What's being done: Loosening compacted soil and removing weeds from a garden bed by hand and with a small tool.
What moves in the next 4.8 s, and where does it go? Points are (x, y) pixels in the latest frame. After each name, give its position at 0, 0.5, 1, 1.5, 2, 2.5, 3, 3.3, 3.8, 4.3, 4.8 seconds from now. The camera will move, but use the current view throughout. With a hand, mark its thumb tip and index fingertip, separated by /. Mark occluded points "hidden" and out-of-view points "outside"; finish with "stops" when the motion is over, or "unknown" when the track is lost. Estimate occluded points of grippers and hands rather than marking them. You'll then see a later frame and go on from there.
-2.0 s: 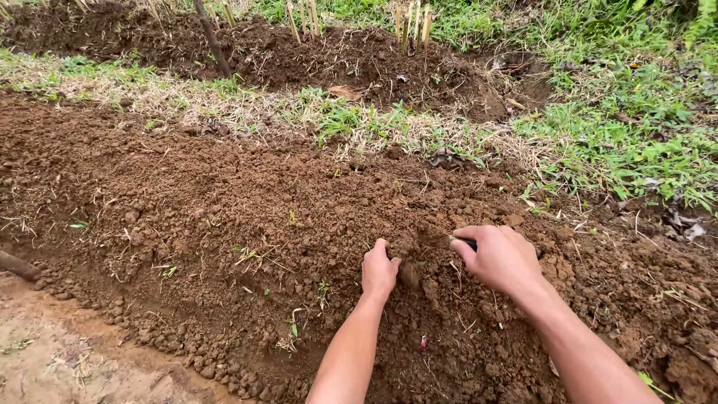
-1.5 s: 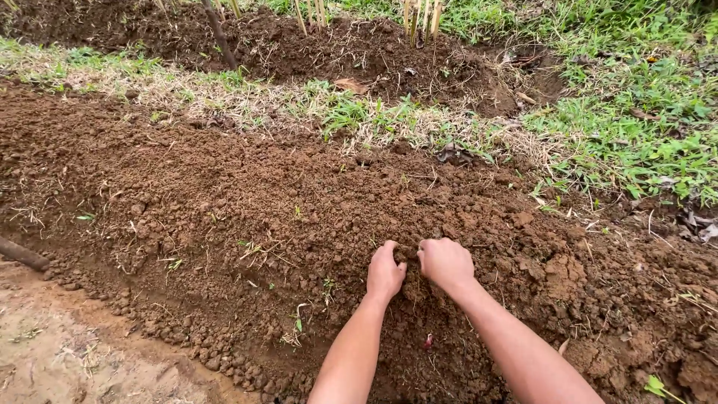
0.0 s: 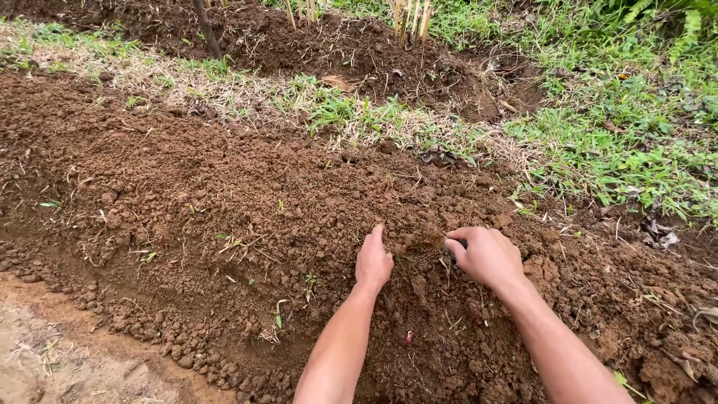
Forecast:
small black-handled trowel: (438, 240) (438, 234) (438, 229) (434, 247) (440, 250) (446, 254) (434, 271) (428, 280) (488, 255) (490, 255) hidden
left hand: (387, 256)/(382, 230) (373, 249)/(343, 232) (423, 260)/(404, 218) (411, 259)/(407, 240) (398, 240)/(393, 229) (432, 311)/(421, 256) (405, 262)/(408, 247) (418, 296)/(414, 264) (434, 250)/(433, 229) (429, 272)/(427, 241) (383, 260)/(366, 249)
right hand: (446, 247)/(444, 243) (410, 259)/(410, 254) (450, 239)/(448, 234) (441, 252)/(438, 247) (423, 265)/(423, 263) (455, 261)/(454, 260) (430, 283)/(433, 283) (434, 286)/(436, 283) (500, 260)/(501, 263) (499, 262)/(498, 263) (450, 269)/(452, 274)

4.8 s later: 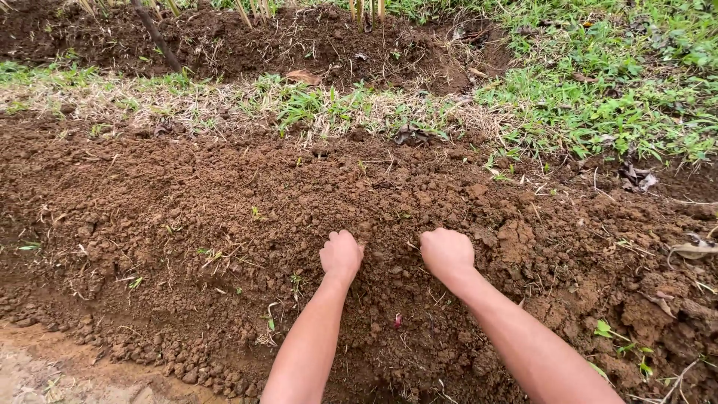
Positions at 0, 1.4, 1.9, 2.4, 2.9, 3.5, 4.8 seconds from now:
small black-handled trowel: hidden (463, 239) (470, 244) (479, 250) (498, 233) (521, 215) (511, 236)
left hand: (362, 250)/(345, 242) (431, 274)/(433, 232) (437, 292)/(439, 262) (404, 237)/(397, 237) (394, 252)/(406, 236) (396, 262)/(406, 240) (403, 261)/(408, 239)
right hand: (426, 249)/(429, 254) (479, 246)/(476, 241) (462, 283)/(465, 288) (490, 260)/(492, 261) (438, 282)/(441, 283) (530, 223)/(535, 211) (516, 246)/(515, 244)

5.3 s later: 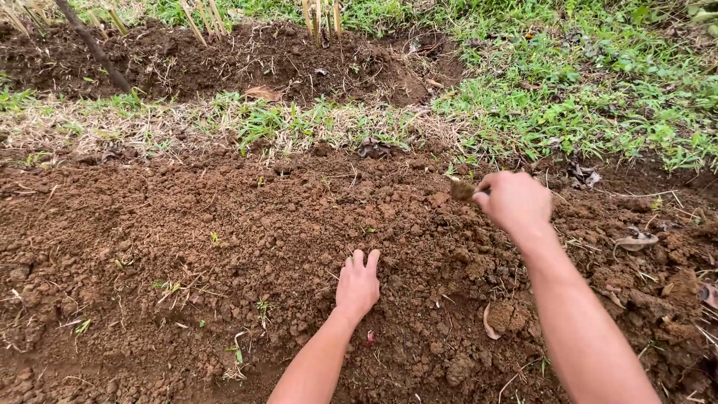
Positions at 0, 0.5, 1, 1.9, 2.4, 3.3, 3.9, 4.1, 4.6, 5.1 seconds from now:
small black-handled trowel: (467, 191) (455, 228) (444, 266) (447, 263) (504, 236) (471, 247) (472, 255) (494, 255) (486, 265) (484, 186)
left hand: (372, 279)/(375, 254) (372, 280)/(374, 254) (372, 279)/(375, 252) (373, 278)/(375, 253) (374, 277)/(376, 253) (374, 279)/(376, 252) (427, 277)/(420, 268) (450, 324)/(464, 301) (455, 268)/(455, 248) (420, 236)/(409, 221)
right hand: (477, 200)/(479, 198) (465, 232)/(465, 229) (450, 261)/(450, 264) (451, 264)/(457, 262) (516, 241)/(524, 237) (485, 253)/(490, 254) (486, 261)/(487, 259) (506, 261)/(509, 257) (496, 270)/(495, 271) (494, 201)/(493, 192)

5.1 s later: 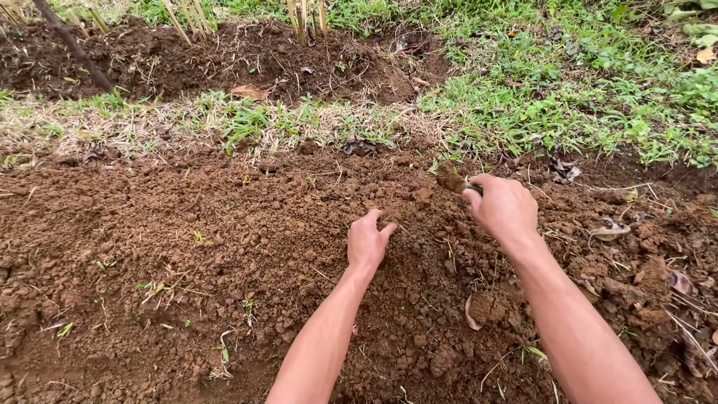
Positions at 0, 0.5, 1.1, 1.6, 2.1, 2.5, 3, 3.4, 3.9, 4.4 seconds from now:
small black-handled trowel: (457, 182) (455, 231) (445, 216) (435, 202) (440, 202) (445, 202) (451, 201) (457, 200) (446, 221) (437, 241)
left hand: (398, 232)/(388, 218) (391, 240)/(386, 222) (385, 245)/(389, 232) stops
right hand: (465, 196)/(465, 188) (462, 236)/(462, 236) (429, 197)/(431, 201) (446, 207)/(446, 207) (429, 232)/(436, 230) (454, 203)/(457, 205) (435, 224)/(435, 229) (472, 211)/(473, 204) (441, 229)/(442, 224) (453, 247)/(457, 242)

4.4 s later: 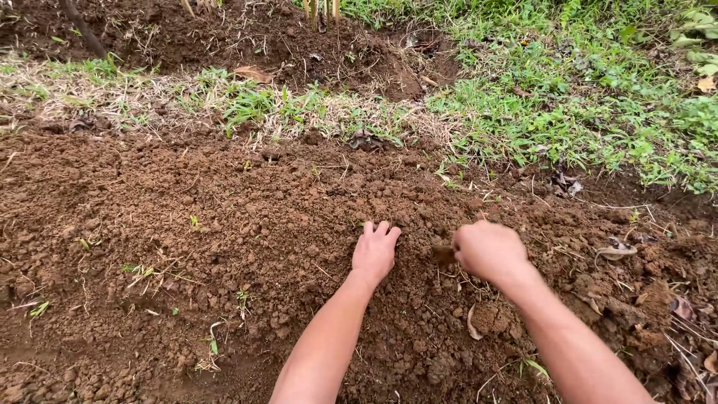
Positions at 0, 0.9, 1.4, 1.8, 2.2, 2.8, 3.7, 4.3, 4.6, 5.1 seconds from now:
small black-handled trowel: (447, 252) (399, 219) (412, 234) (422, 246) (465, 229) (423, 261) (373, 237) (413, 272) (398, 273) (470, 254)
left hand: (385, 252)/(393, 239) (383, 253)/(384, 224) (384, 255)/(386, 232) (386, 253)/(388, 235) (386, 255)/(377, 234) (382, 253)/(381, 235) (374, 249)/(370, 229) (364, 255)/(374, 233) (375, 251)/(375, 230) (402, 266)/(392, 259)
right hand: (464, 261)/(466, 256) (408, 220)/(406, 225) (397, 235)/(399, 237) (420, 261)/(420, 246) (478, 243)/(476, 224) (420, 271)/(423, 257) (382, 222)/(381, 221) (431, 283)/(426, 276) (406, 287)/(405, 277) (482, 269)/(478, 258)

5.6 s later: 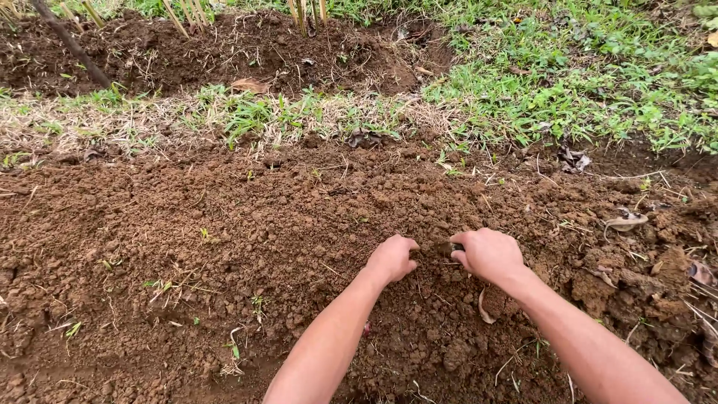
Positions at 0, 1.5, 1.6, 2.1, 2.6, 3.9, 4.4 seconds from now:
small black-handled trowel: (448, 246) (395, 280) (393, 281) (391, 279) (392, 280) (398, 282) (402, 281)
small green weed sprig: (359, 221) (359, 221) (359, 221) (359, 221) (341, 211) (161, 279) (148, 281)
weed tuft with dry stems: (162, 287) (162, 287) (162, 287) (162, 287) (162, 287) (144, 287) (165, 284)
left hand: (416, 267)/(420, 251) (310, 231)/(306, 223) (315, 219)/(310, 202) (341, 234)/(350, 231) (335, 216)/(333, 203) (169, 283)/(164, 274) (188, 284)/(171, 274)
right hand: (454, 258)/(455, 251) (427, 294)/(400, 281) (429, 294)/(399, 280) (430, 295)/(397, 280) (431, 296)/(399, 281) (412, 304)/(405, 283) (413, 304)/(406, 281)

